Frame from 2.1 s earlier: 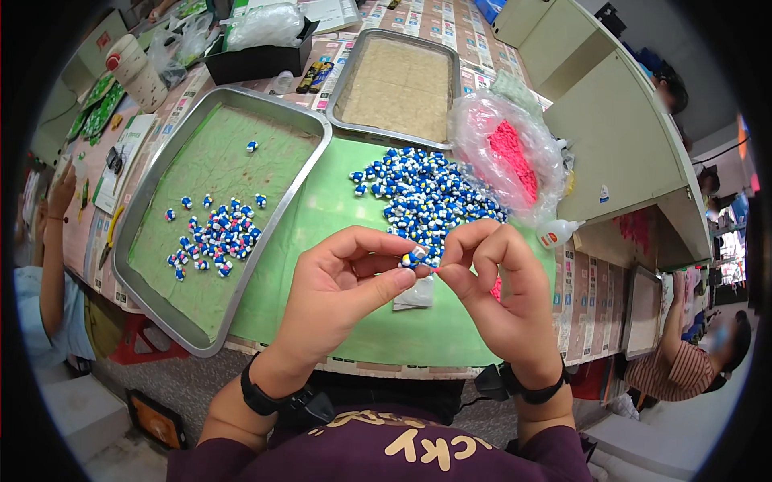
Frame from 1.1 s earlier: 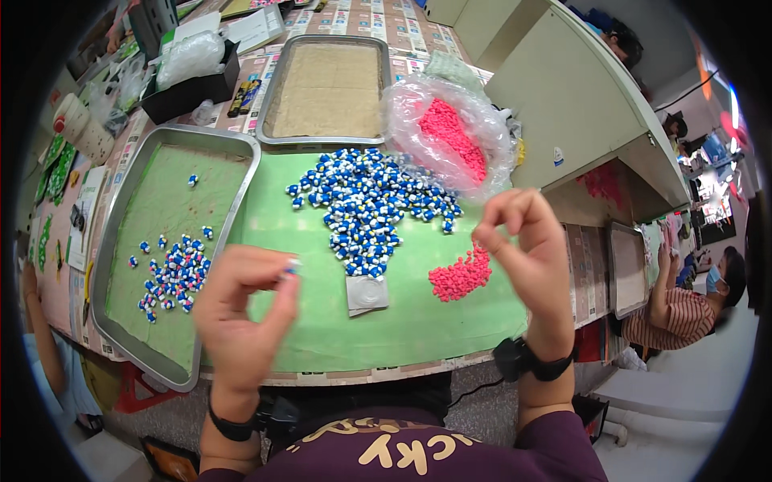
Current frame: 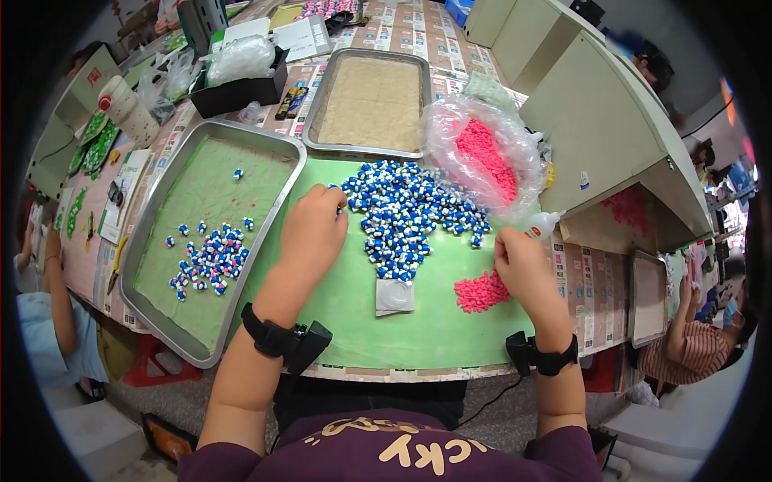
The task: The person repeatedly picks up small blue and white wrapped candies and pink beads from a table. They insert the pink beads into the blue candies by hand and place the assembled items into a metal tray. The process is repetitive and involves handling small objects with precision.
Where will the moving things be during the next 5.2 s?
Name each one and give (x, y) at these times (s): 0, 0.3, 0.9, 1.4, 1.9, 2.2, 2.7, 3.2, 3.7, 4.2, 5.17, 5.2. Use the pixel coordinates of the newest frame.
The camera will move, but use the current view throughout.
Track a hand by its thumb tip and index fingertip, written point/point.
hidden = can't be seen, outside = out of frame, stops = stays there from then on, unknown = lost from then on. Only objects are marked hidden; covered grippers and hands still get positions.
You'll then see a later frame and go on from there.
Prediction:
blue and white candy: (341, 210) (360, 221) hidden hidden (334, 254) (331, 257) (364, 270) (387, 267) (396, 271) (217, 226) hidden hidden
small pink bead: hidden hidden (432, 297) (424, 304) (424, 297) (424, 293) (424, 286) (397, 276) hidden hidden hidden hidden
left hand: (341, 214)/(341, 200) (345, 221)/(355, 207) (415, 297)/(429, 288) (415, 299)/(421, 300) (332, 260)/(341, 233) (326, 260)/(334, 239) (358, 281)/(367, 256) (386, 286)/(382, 255) (390, 296)/(391, 269) (222, 230)/(210, 210) (325, 218)/(329, 205) (323, 220)/(327, 208)
right hand: (501, 253)/(505, 249) (503, 256)/(504, 251) (438, 303)/(465, 300) (435, 306)/(451, 307) (421, 286)/(423, 287) (420, 287)/(422, 286) (430, 286)/(466, 286) (406, 281)/(435, 288) (397, 280)/(433, 283) (517, 247)/(523, 246) (485, 260)/(489, 254) (483, 262)/(486, 256)

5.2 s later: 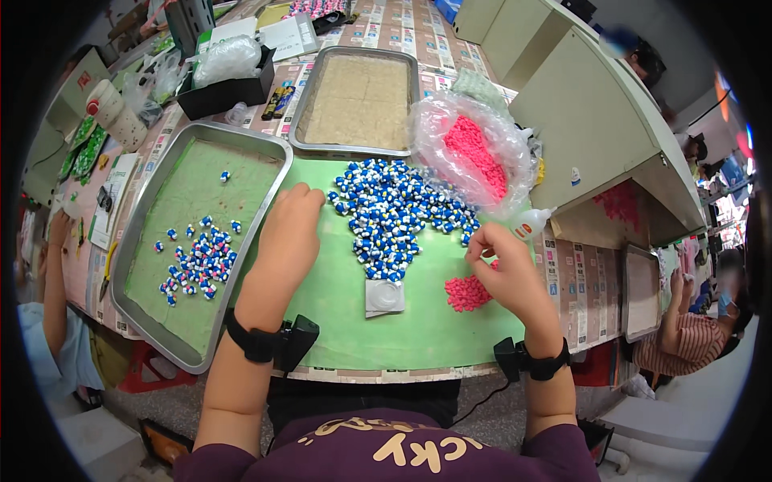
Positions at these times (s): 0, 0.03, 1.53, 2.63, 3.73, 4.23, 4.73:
blue and white candy: hidden hidden hidden (316, 253) (357, 264) (369, 275) (202, 256)
small pink bead: hidden hidden (426, 298) (399, 277) (378, 271) (380, 284) hidden
left hand: (313, 218)/(317, 204) (312, 220)/(315, 207) (403, 306)/(417, 297) (327, 262)/(336, 243) (367, 283)/(356, 253) (363, 288)/(357, 273) (215, 253)/(208, 246)
right hand: (476, 258)/(480, 251) (474, 259)/(477, 253) (430, 309)/(461, 312) (419, 278)/(418, 277) (389, 271)/(415, 271) (398, 267)/(429, 260) (481, 259)/(486, 255)

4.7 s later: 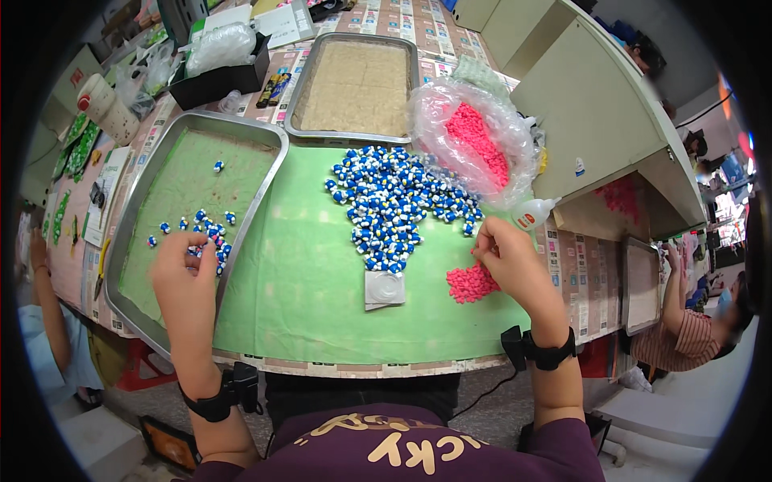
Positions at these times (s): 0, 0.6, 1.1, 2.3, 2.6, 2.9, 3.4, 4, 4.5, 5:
blue and white candy: hidden (346, 202) (372, 261) (336, 257) (328, 256) (334, 259) (376, 258) (384, 271) (225, 233) hidden
small pink bead: hidden hidden (437, 276) (403, 276) (399, 274) (394, 272) (385, 267) (386, 279) hidden hidden
left hand: (210, 246)/(203, 239) (339, 206)/(342, 194) (358, 262)/(375, 252) (365, 274)/(374, 259) (330, 270)/(336, 245) (337, 273)/(337, 245) (373, 281)/(361, 251) (371, 286)/(365, 273) (227, 240)/(220, 236) (336, 190)/(336, 173)
right hand: (483, 249)/(489, 246) (487, 251)/(490, 247) (445, 282)/(469, 282) (422, 279)/(431, 281) (421, 282)/(413, 286) (420, 282)/(414, 285) (395, 267)/(427, 276) (402, 267)/(442, 261) (470, 266)/(473, 262) (457, 266)/(454, 267)

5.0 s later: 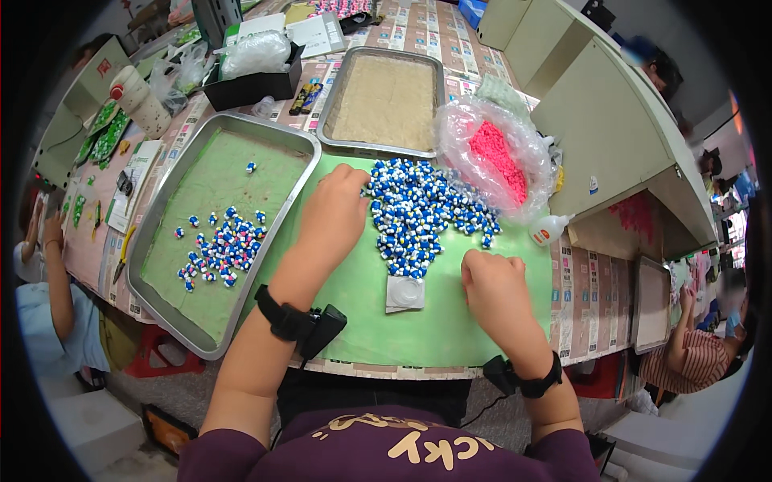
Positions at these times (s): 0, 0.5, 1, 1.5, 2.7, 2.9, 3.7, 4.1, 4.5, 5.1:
blue and white candy: hidden hidden hidden hidden (372, 267) (396, 261) (403, 265) (261, 230) hidden hidden
small pink bead: hidden hidden (439, 282) (428, 308) (419, 284) (419, 275) hidden hidden hidden hidden
left hand: (362, 199)/(363, 183) (359, 200)/(362, 191) (421, 291)/(433, 278) (420, 310)/(426, 312) (363, 277)/(368, 258) (380, 274)/(382, 253) (395, 283)/(396, 261) (265, 242)/(258, 236) (249, 233)/(244, 217) (385, 246)/(383, 235)
right hand: (472, 277)/(470, 277) (475, 287)/(469, 284) (447, 281)/(466, 288) (432, 311)/(458, 307) (438, 283)/(445, 286) (425, 279)/(457, 286) (407, 274)/(444, 277) (486, 280)/(494, 275) (471, 286)/(470, 289) (479, 279)/(482, 279)

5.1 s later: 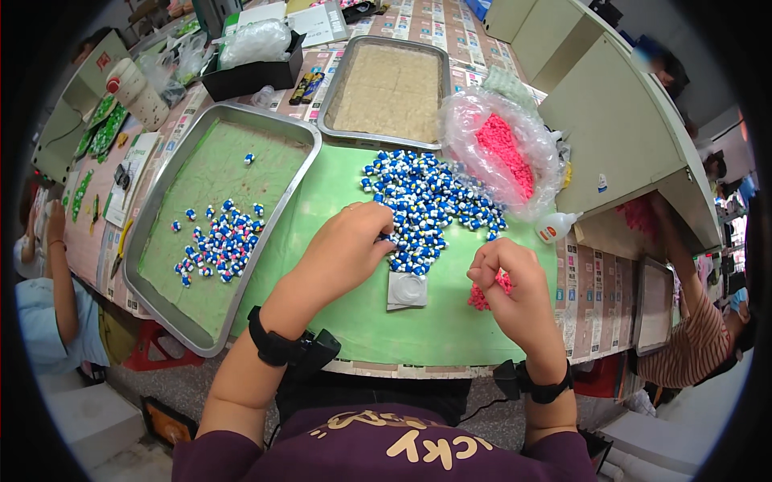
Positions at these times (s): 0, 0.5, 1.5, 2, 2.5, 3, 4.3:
blue and white candy: (386, 237) hidden hidden (338, 237) (357, 242) (407, 249) hidden
small pink bead: hidden hidden (443, 289) (429, 284) (418, 279) (415, 258) hidden
left hand: (387, 241)/(385, 229) (433, 289)/(446, 285) (425, 290)/(432, 284) (345, 243)/(348, 221) (348, 254)/(354, 228) (393, 264)/(395, 234) (322, 234)/(321, 210)
right hand: (483, 277)/(487, 277) (447, 292)/(472, 305) (449, 290)/(492, 279) (437, 282)/(436, 278) (431, 276)/(445, 270) (421, 260)/(456, 265) (487, 270)/(486, 272)

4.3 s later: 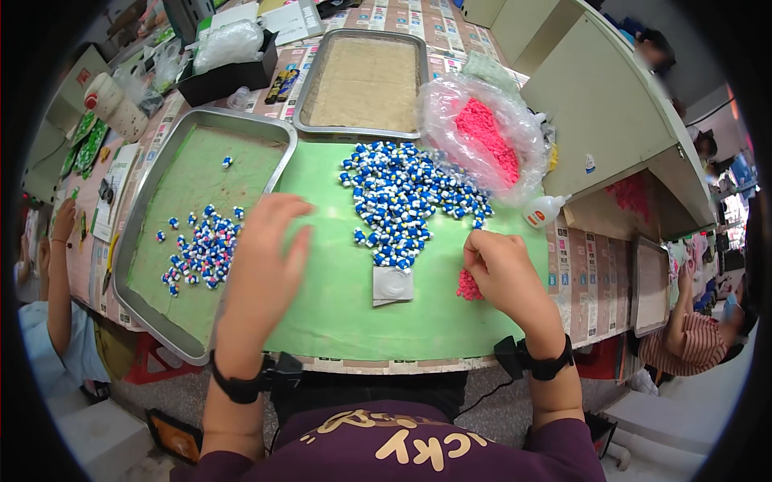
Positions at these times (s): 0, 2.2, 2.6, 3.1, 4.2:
blue and white candy: hidden (338, 238) (334, 232) (378, 243) (209, 244)
left hand: (301, 233)/(298, 209) (335, 245)/(348, 218) (335, 247)/(339, 216) (372, 265)/(363, 232) (210, 251)/(206, 247)
right hand: (475, 259)/(474, 261) (430, 271)/(418, 270) (425, 272)/(411, 271) (394, 248)/(426, 244) (501, 247)/(506, 243)

